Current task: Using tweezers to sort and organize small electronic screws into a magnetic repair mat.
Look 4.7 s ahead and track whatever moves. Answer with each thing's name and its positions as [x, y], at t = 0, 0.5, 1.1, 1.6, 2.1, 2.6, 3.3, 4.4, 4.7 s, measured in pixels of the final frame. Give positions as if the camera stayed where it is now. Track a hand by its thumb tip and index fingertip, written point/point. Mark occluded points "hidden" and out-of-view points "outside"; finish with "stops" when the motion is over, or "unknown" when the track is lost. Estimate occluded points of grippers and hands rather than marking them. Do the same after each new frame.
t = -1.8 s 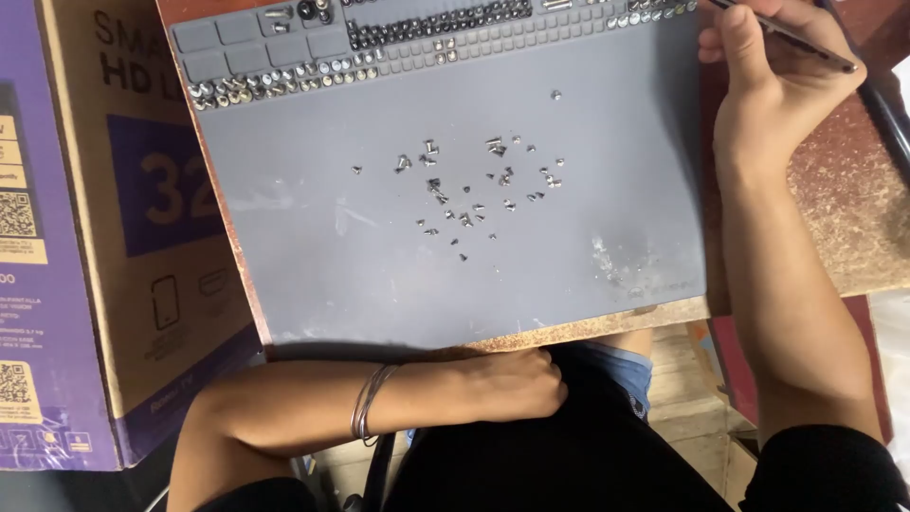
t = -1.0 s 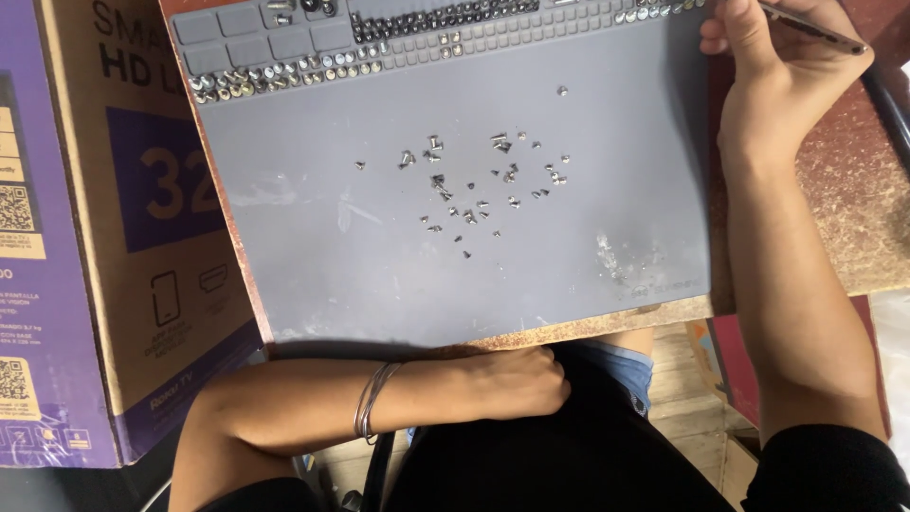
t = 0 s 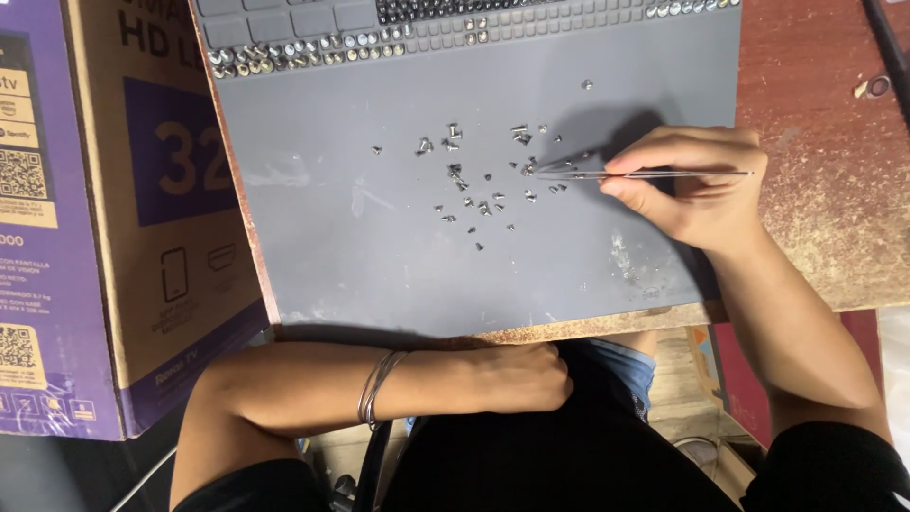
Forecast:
metal tweezers: [640, 174] [684, 160] [703, 157] [692, 158] [771, 112] [849, 36] [855, 37] [703, 143] [710, 138]
small silver screw: [568, 161] [568, 162] [576, 162] [576, 161] [625, 89] hidden hidden hidden hidden
right hand: [600, 185]/[613, 169] [636, 162]/[651, 152] [651, 157]/[668, 151] [639, 162]/[655, 156] [700, 93]/[704, 110] outside/[801, 23] outside/[804, 24] [651, 152]/[669, 135] [654, 145]/[672, 133]

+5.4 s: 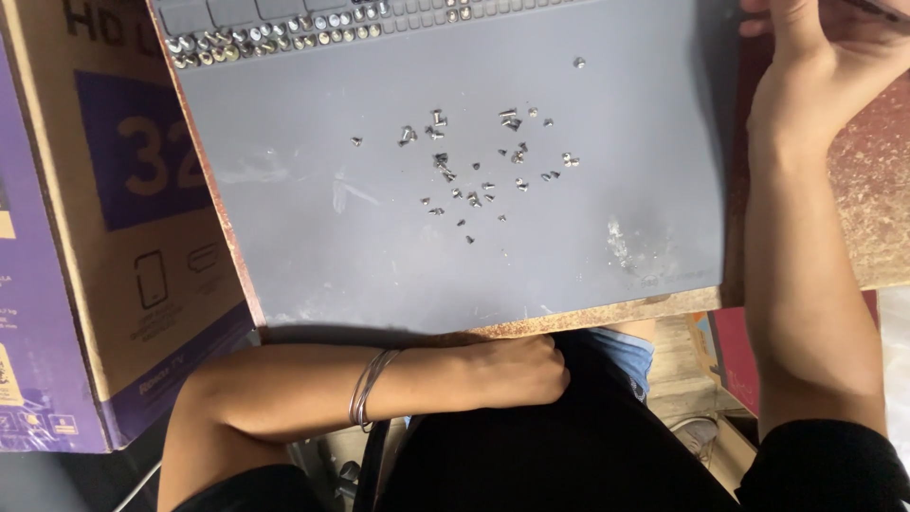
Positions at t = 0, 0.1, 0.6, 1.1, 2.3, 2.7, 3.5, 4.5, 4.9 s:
metal tweezers: hidden hidden hidden [699, 139] hidden hidden [755, 94] [793, 47] [802, 42]
right hand: outside outside outside/[765, 13] [648, 163]/[660, 136] outside/[791, 8] outside/[791, 8] [691, 107]/[711, 93] [742, 27]/[744, 50] [806, 4]/[810, 33]

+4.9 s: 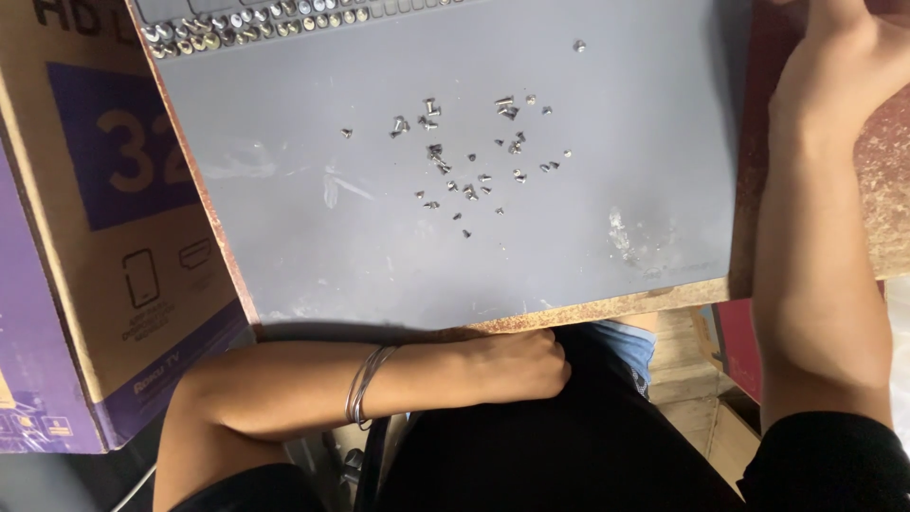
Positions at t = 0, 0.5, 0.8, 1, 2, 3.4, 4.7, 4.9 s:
metal tweezers: [817, 20] [830, 13] [838, 9] [733, 100] [752, 69] [745, 72] [657, 100] [653, 101]
small silver screw: [567, 152] [567, 152] [567, 152] [567, 152] [599, 87] hidden hidden hidden
right hand: outside/[824, 10] outside/[796, 15] [775, 4]/[763, 29] [667, 127]/[677, 98] [683, 73]/[698, 75] [680, 76]/[702, 72] [595, 109]/[623, 91] [592, 110]/[616, 90]

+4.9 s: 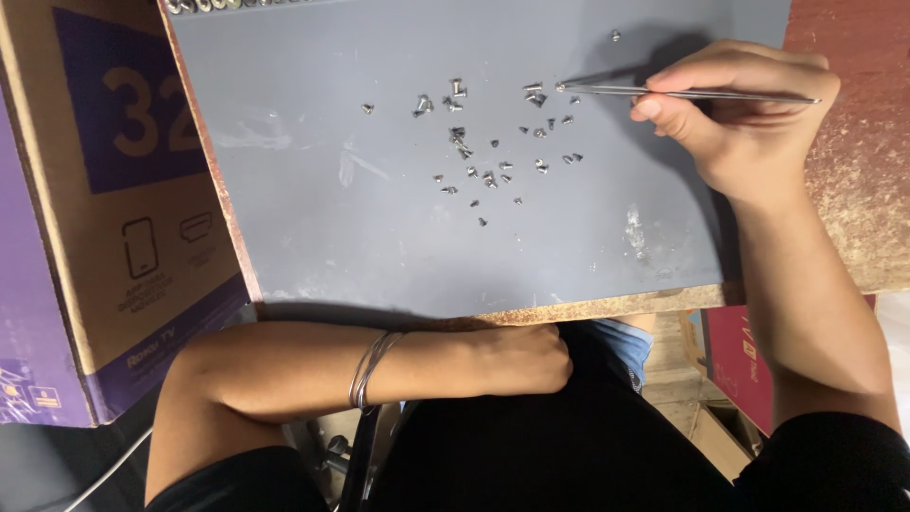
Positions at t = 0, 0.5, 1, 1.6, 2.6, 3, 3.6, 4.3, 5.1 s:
metal tweezers: [691, 94] hidden hidden [728, 93] [719, 99] [647, 153] [663, 158] [605, 136] [578, 121]
left hand: [538, 346]/[529, 361] [538, 348]/[524, 366] [551, 362]/[539, 367] [535, 343]/[525, 362] [535, 344]/[523, 363] [548, 351]/[534, 367] stops
right hand: [626, 99]/[653, 81] outside/[832, 27] outside/[811, 24] [660, 101]/[689, 80] [650, 113]/[674, 87] [586, 175]/[599, 147] [609, 169]/[626, 150] [559, 145]/[560, 126] [532, 130]/[538, 111]

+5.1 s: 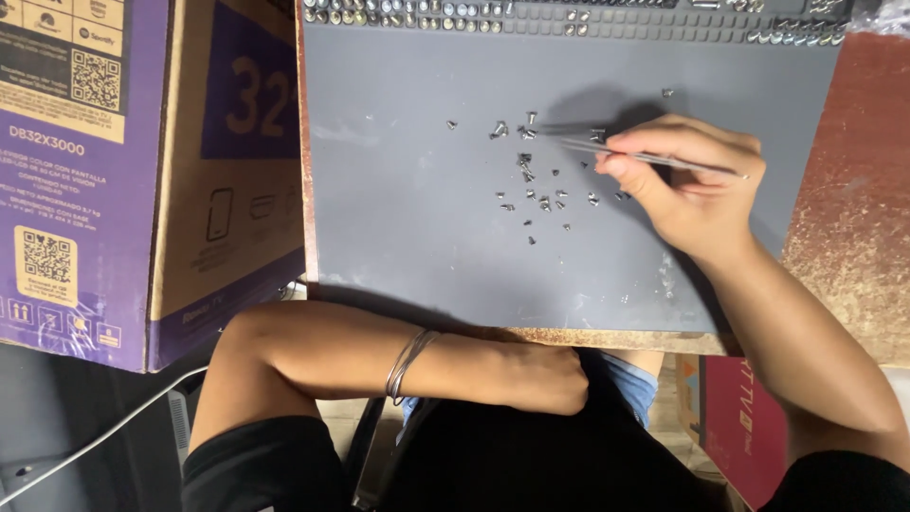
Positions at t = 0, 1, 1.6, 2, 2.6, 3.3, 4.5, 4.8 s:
metal tweezers: [647, 156] [652, 143] [660, 141] [664, 145] [678, 135] [694, 160] [780, 131] [770, 139]
small silver screw: [532, 117] [550, 118] [548, 116] [550, 117] [565, 104] [583, 105] [676, 90] [675, 91]
left hand: [561, 385]/[548, 392] [558, 380]/[548, 391] [556, 376]/[546, 389] [557, 377]/[548, 389] [558, 382]/[549, 389] [555, 381]/[545, 388] [559, 420]/[548, 396] [554, 390]/[544, 393]
right hand: [604, 159]/[612, 144] [607, 141]/[621, 132] [619, 135]/[632, 133] [622, 141]/[635, 134] [636, 128]/[648, 121] [654, 151]/[665, 144] [731, 112]/[745, 105] [717, 121]/[734, 117]

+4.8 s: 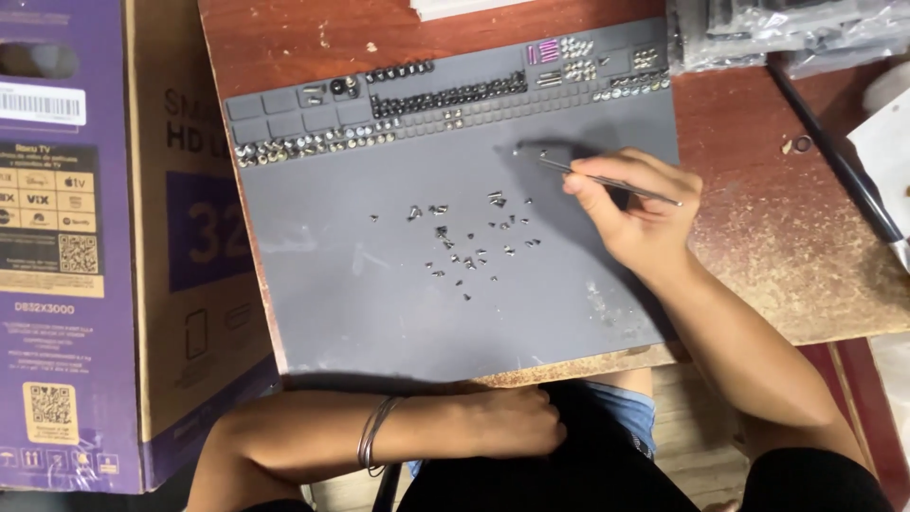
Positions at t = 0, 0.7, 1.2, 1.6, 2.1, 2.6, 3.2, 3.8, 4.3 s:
metal tweezers: [609, 181] [682, 110] [667, 65] [666, 67] [673, 69] [560, 196] [589, 178] [609, 166] [616, 172]
small silver screw: [542, 154] [570, 82] [590, 31] [590, 34] hidden hidden hidden hidden hidden
long silver screw: [495, 195] [495, 195] [495, 195] [495, 195] [495, 195] [495, 195] [502, 189] [511, 194] [517, 202]
right hand: [565, 176]/[577, 170] [635, 86]/[624, 99] [645, 50]/[649, 47] [640, 51]/[644, 50] [640, 53]/[648, 49] [522, 202]/[527, 192] [554, 179]/[565, 173] [573, 175]/[583, 159] [578, 182]/[588, 166]

